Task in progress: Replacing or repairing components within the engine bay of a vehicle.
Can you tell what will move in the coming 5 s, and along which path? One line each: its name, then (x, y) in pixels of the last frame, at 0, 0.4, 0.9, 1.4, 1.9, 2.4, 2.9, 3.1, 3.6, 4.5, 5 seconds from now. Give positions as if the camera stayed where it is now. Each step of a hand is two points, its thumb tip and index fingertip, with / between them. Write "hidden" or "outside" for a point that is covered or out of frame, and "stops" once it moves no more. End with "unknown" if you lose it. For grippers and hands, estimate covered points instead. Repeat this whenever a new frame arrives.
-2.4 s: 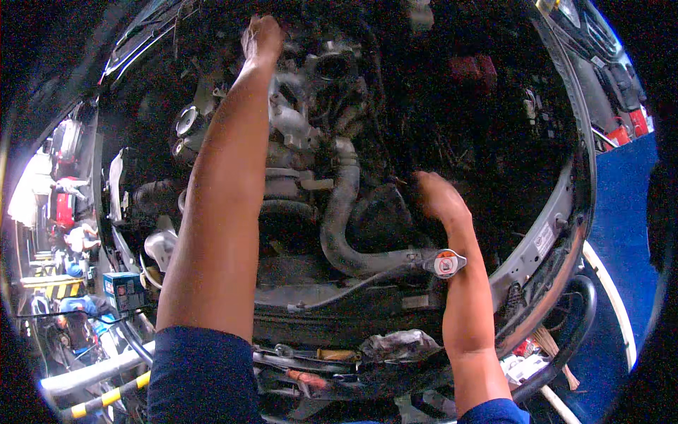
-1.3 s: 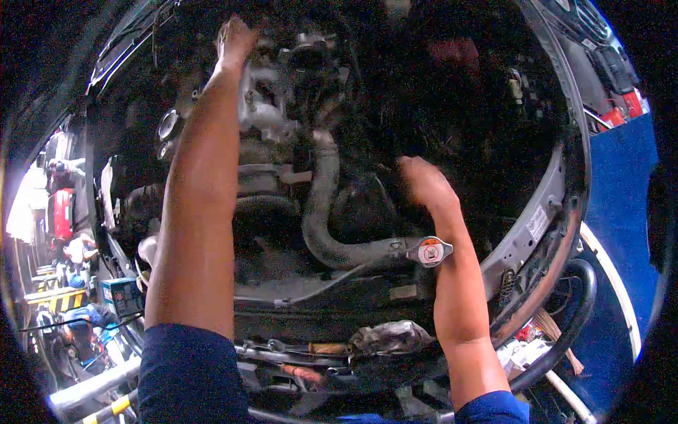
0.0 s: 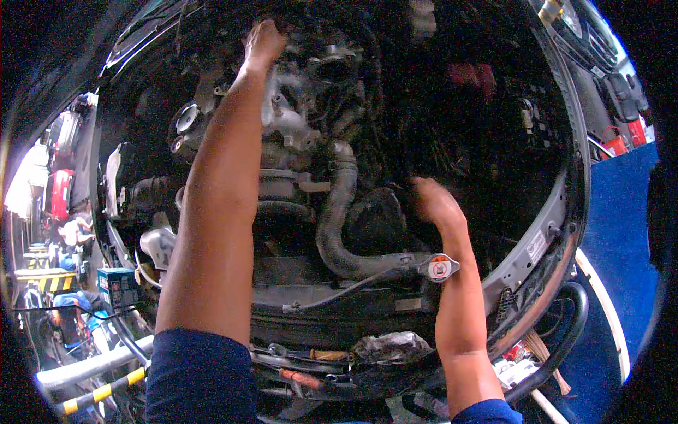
left hand: (285, 33)/(272, 27) (290, 31)/(273, 27) (288, 31)/(269, 27) (288, 28)/(273, 25) (277, 25)/(262, 19) (281, 22)/(268, 22) (271, 16)/(257, 7) outside (434, 119)/(423, 111) (291, 19)/(279, 12) (285, 19)/(268, 7)
right hand: (413, 188)/(412, 183) (422, 204)/(412, 181) (412, 189)/(412, 178) (421, 199)/(413, 180) (422, 206)/(414, 180) (422, 204)/(414, 179) (421, 200)/(413, 185) (418, 195)/(412, 189) (415, 198)/(413, 192) (419, 193)/(419, 193) (420, 197)/(419, 196)

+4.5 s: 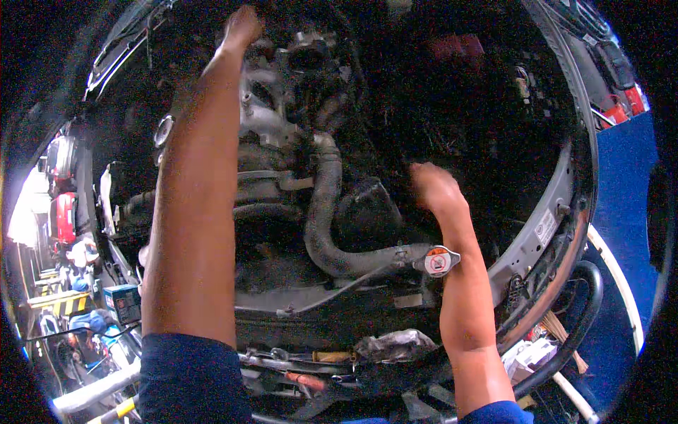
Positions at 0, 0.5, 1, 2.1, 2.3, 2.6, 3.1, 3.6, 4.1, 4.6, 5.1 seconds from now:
left hand: (261, 14)/(248, 9) (256, 15)/(238, 5) (258, 12)/(240, 4) (249, 4)/outside (253, 6)/(236, 2) (242, 6)/(234, 6) (251, 9)/(238, 5) (246, 11)/(230, 5) (246, 5)/(238, 4) stops

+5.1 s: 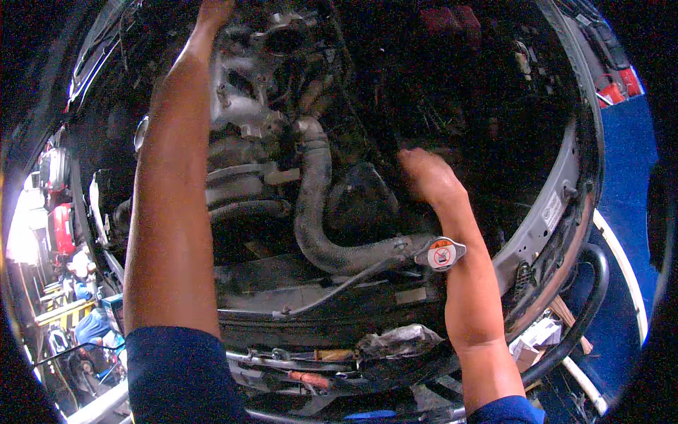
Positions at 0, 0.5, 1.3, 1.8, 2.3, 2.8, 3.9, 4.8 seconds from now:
left hand: outside outside outside outside outside (455, 120)/(465, 118) (163, 294)/(154, 288) (174, 296)/(169, 293)
right hand: (402, 165)/(401, 161) (409, 170)/(402, 162) (406, 166)/(403, 162) (408, 166)/(403, 160) (401, 168)/(395, 165) (402, 170)/(398, 166) (434, 50)/(422, 43) (163, 17)/(181, 9)

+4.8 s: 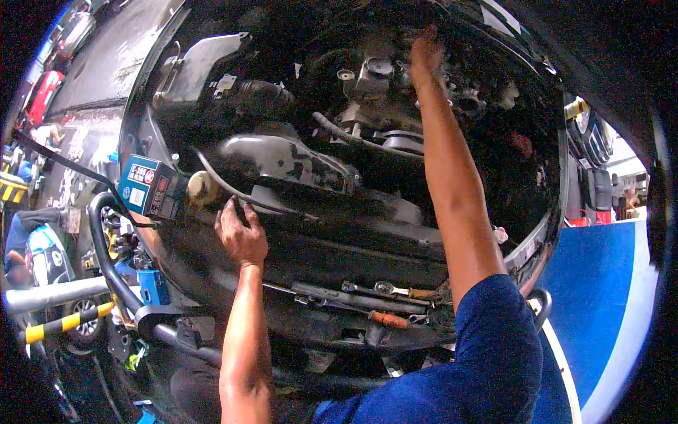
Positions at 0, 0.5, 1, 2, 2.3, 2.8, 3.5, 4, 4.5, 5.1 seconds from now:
right hand: (439, 28)/(437, 29) (438, 32)/(436, 32) (434, 42)/(430, 39) (417, 41)/(421, 30) (416, 54)/(415, 37) (425, 28)/(432, 21) (417, 24)/(426, 23) (421, 21)/(431, 20) (418, 24)/(414, 20) (421, 25)/(425, 20)

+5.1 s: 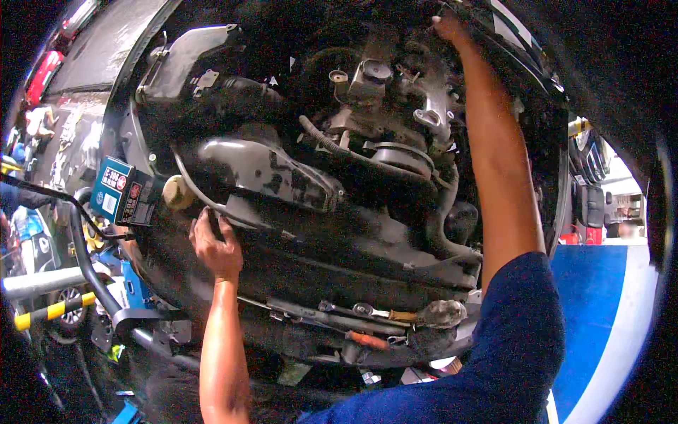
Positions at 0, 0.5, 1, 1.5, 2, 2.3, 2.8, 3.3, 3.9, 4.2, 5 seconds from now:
ratchet wrench with yellow-brown handle: (389, 314) (389, 314) (389, 314) (389, 314) (389, 314) (389, 314) (382, 309) (457, 158) (442, 39) (432, 33) (428, 33)
right hand: (427, 27)/(432, 23) (429, 24)/(442, 29) (422, 14)/(436, 20) (417, 14)/(431, 8) (417, 19)/(426, 4) (428, 68)/(434, 47) (358, 330)/(372, 297) (436, 159)/(443, 128) (435, 13)/(429, 14) (417, 14)/(424, 18) (412, 22)/(422, 16)

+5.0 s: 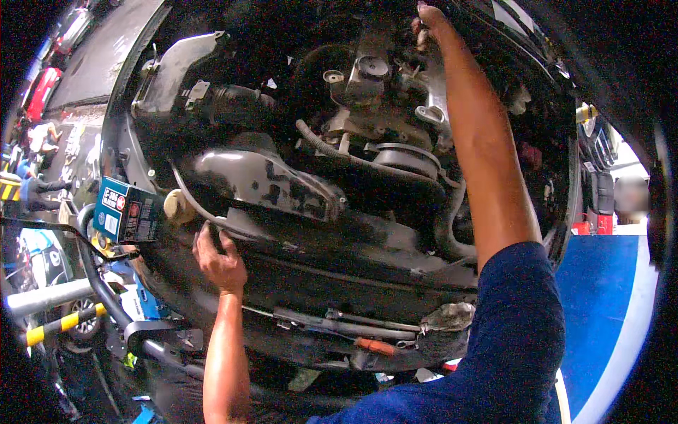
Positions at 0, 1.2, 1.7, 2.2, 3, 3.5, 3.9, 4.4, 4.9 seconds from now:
ratchet wrench with yellow-brown handle: (426, 23) (445, 271) (385, 362) (381, 318) (375, 316) stops
long chrome socket: hidden (382, 277) (352, 356) (274, 315) (379, 53) hidden hidden hidden hidden
right hand: (409, 14)/(418, 6) (432, 269)/(434, 253) (382, 364)/(368, 353) (365, 311)/(365, 296) (521, 245)/(527, 241) (521, 248)/(526, 245) (518, 248)/(523, 246) stops

